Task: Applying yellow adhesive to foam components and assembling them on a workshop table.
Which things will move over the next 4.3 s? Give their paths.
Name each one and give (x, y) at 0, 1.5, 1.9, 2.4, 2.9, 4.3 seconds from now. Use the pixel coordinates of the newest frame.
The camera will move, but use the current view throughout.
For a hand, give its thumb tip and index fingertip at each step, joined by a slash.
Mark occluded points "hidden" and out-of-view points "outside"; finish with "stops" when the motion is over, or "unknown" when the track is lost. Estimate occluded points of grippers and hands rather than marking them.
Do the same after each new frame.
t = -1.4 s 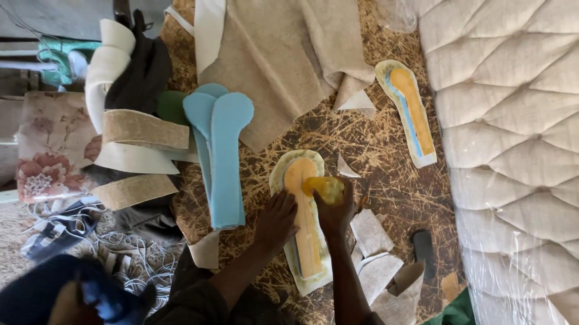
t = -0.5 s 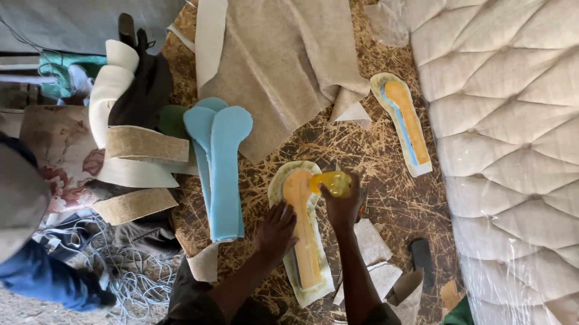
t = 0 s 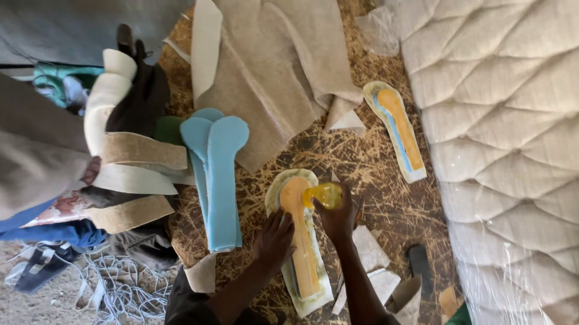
yellow glue bottle: (325, 195) (308, 174) (323, 177) (357, 234) (322, 216) (308, 220)
left hand: (294, 247)/(290, 224) (288, 242)/(291, 224) (287, 243)/(294, 228) (295, 207)/(293, 207) (306, 189)/(308, 179) (329, 184)/(314, 182)
right hand: (313, 198)/(333, 182) (295, 182)/(309, 162) (314, 176)/(334, 171) (369, 233)/(364, 232) (308, 217)/(335, 209) (297, 228)/(308, 206)

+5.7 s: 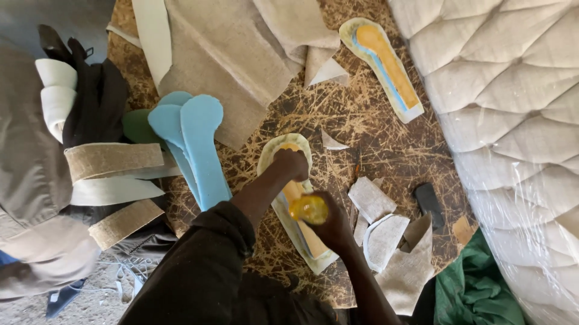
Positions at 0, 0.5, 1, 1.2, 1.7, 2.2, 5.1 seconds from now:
yellow glue bottle: (309, 209) (320, 220) (313, 205) (329, 243) (331, 243) (352, 253) (253, 174)
left hand: (306, 167)/(298, 154) (297, 172)/(297, 153) (289, 175)/(296, 152) (294, 174)/(299, 150) (293, 175)/(299, 150) (293, 177)/(298, 151) (278, 252)/(272, 237)
right hand: (300, 220)/(307, 194) (308, 229)/(318, 205) (305, 217)/(312, 193) (320, 250)/(327, 228) (319, 248)/(332, 228) (338, 257)/(356, 241) (312, 208)/(313, 200)

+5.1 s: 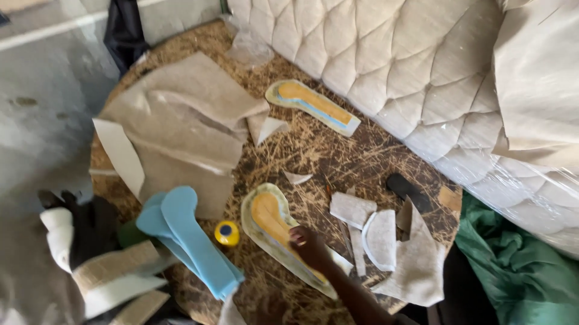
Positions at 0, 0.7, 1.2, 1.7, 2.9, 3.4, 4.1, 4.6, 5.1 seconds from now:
orange-topped foam and fabric panel: (282, 238) (287, 244) (287, 244) (289, 241) (294, 248) (290, 240) (378, 190) (402, 172) (395, 151)
left hand: (289, 299)/(280, 289) (318, 295)/(319, 295) (317, 289)/(323, 288) (307, 291)/(327, 288) (302, 283)/(310, 282) unknown
right hand: (291, 242)/(290, 235) (341, 261)/(348, 266) (337, 262)/(348, 261) (337, 249)/(330, 256) (287, 209)/(281, 219) (282, 186)/(286, 196) (392, 137)/(369, 149) (398, 126)/(394, 138) (396, 120)/(384, 120)

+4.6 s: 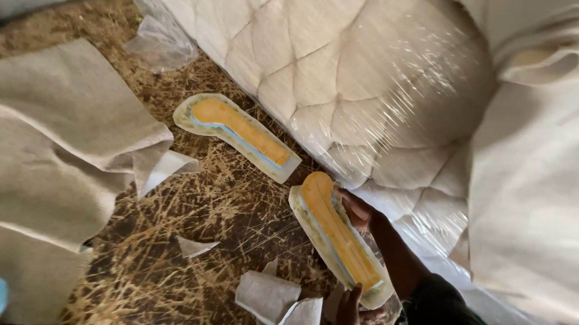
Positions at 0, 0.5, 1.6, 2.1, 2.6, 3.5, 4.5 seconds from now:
orange-topped foam and fabric panel: (337, 239) (332, 211) (339, 217) stops
left hand: (358, 282)/(356, 280) (384, 277)/(368, 260) (314, 287)/(319, 280) unknown
right hand: (335, 187)/(335, 192) (335, 176)/(324, 167) (316, 183)/(325, 175) (302, 233)/(316, 217) unknown

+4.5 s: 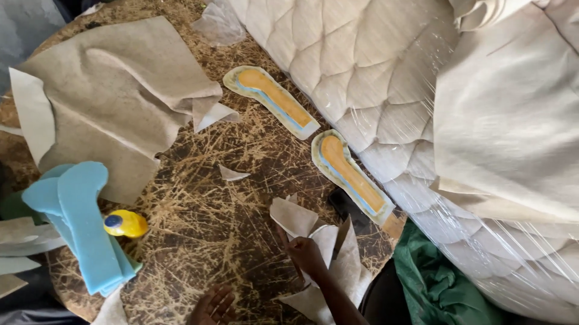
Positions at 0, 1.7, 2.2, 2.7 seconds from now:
flat black sharpening stone: (348, 209) (349, 209) (382, 238) (419, 314)
thin knife with orange tip: (289, 250) hidden (353, 232) hidden
right hand: (285, 249)/(290, 252) (346, 230)/(366, 216) (391, 257)/(380, 257) outside

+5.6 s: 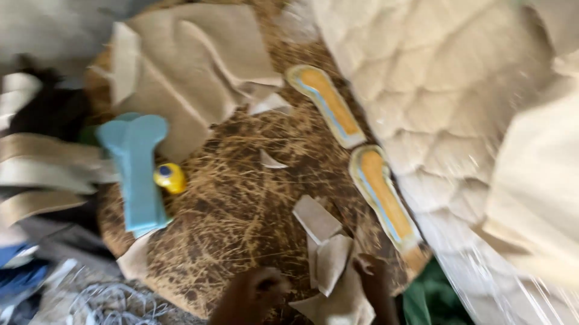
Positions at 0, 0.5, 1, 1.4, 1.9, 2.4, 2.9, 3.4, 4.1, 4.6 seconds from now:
white-backed keyhole-shaped fabric cutout: (333, 263) (350, 241) (368, 192) (279, 218) (283, 233) (247, 239) (244, 214) (240, 210) stops
beige fabric offcut: (342, 302) (342, 302) (345, 253) (324, 222) stops
left hand: (287, 285)/(285, 293) (211, 255)/(213, 265) (218, 228)/(221, 234) (255, 229)/(268, 215) (196, 216)/(209, 225) (201, 202)/(221, 196) (182, 200)/(212, 200) (213, 215)/(217, 214) (173, 218)/(174, 214) (156, 211)/(117, 196)
right hand: (352, 262)/(363, 254) (354, 248)/(351, 248) (397, 198)/(387, 216) (276, 245)/(283, 228) (373, 249)/(377, 244) (270, 245)/(273, 208) (277, 259)/(281, 255) (274, 270)/(278, 266) (321, 263)/(320, 258) (353, 257)/(372, 258)

